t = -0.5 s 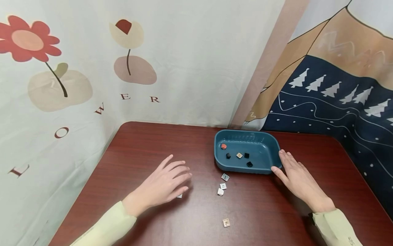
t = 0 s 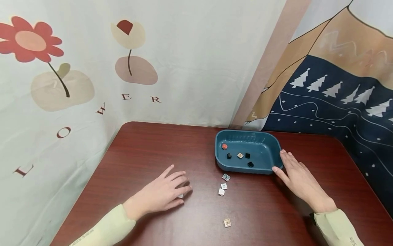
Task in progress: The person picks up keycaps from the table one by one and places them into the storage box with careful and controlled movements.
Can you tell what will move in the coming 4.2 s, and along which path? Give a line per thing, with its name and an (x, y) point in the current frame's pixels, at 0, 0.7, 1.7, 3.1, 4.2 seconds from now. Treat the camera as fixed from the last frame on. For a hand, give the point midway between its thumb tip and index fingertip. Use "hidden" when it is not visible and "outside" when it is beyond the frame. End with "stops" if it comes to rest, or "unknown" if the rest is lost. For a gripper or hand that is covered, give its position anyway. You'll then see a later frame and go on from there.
pale blue-white keycap: (181, 196) hidden hidden (222, 155) (229, 153)
left hand: (181, 196) (174, 195) (192, 177) (219, 156) (226, 155)

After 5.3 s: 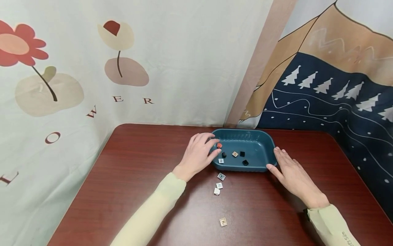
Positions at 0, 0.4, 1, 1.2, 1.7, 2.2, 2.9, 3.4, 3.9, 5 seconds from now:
left hand: (214, 147) (210, 154) (216, 175) (214, 177) (216, 180) (214, 182) (206, 182) (199, 181) (196, 176) (208, 162)

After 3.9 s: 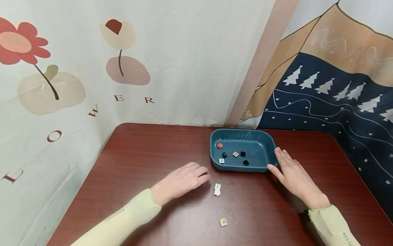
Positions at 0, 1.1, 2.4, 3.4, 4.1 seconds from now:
left hand: (197, 176) (208, 163) (219, 152) (217, 150) (224, 171)

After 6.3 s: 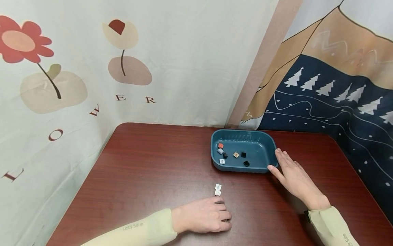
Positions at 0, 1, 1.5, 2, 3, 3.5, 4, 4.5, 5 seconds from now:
beige keycap: hidden (233, 203) (235, 176) (234, 167) (232, 153) (231, 156) (230, 159) (228, 162) (228, 162)
left hand: (219, 226) (228, 205) (232, 182) (234, 166) (228, 155) (228, 156) (227, 157) (225, 172) (224, 192)

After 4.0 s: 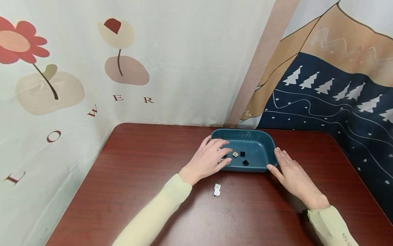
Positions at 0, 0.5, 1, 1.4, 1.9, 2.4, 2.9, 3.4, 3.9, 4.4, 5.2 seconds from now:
white keycap: (217, 193) (217, 193) hidden hidden hidden hidden hidden hidden (224, 165) (233, 152) (233, 149)
left hand: (225, 157) (224, 171) (223, 192) (219, 196) (214, 198) (210, 196) (209, 194) (211, 180) (217, 169) (228, 157) (229, 152)

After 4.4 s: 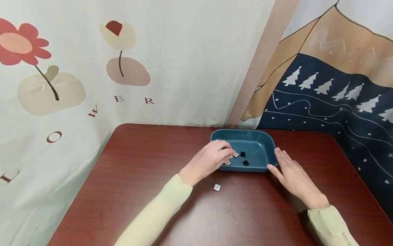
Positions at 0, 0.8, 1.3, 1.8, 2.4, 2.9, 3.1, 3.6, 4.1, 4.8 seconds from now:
white keycap: (217, 187) (217, 187) (217, 187) hidden hidden hidden hidden hidden hidden (235, 157)
left hand: (228, 157) (229, 153) (230, 153) (236, 175) (229, 199) (220, 196) (215, 194) (210, 193) (217, 188) (228, 161)

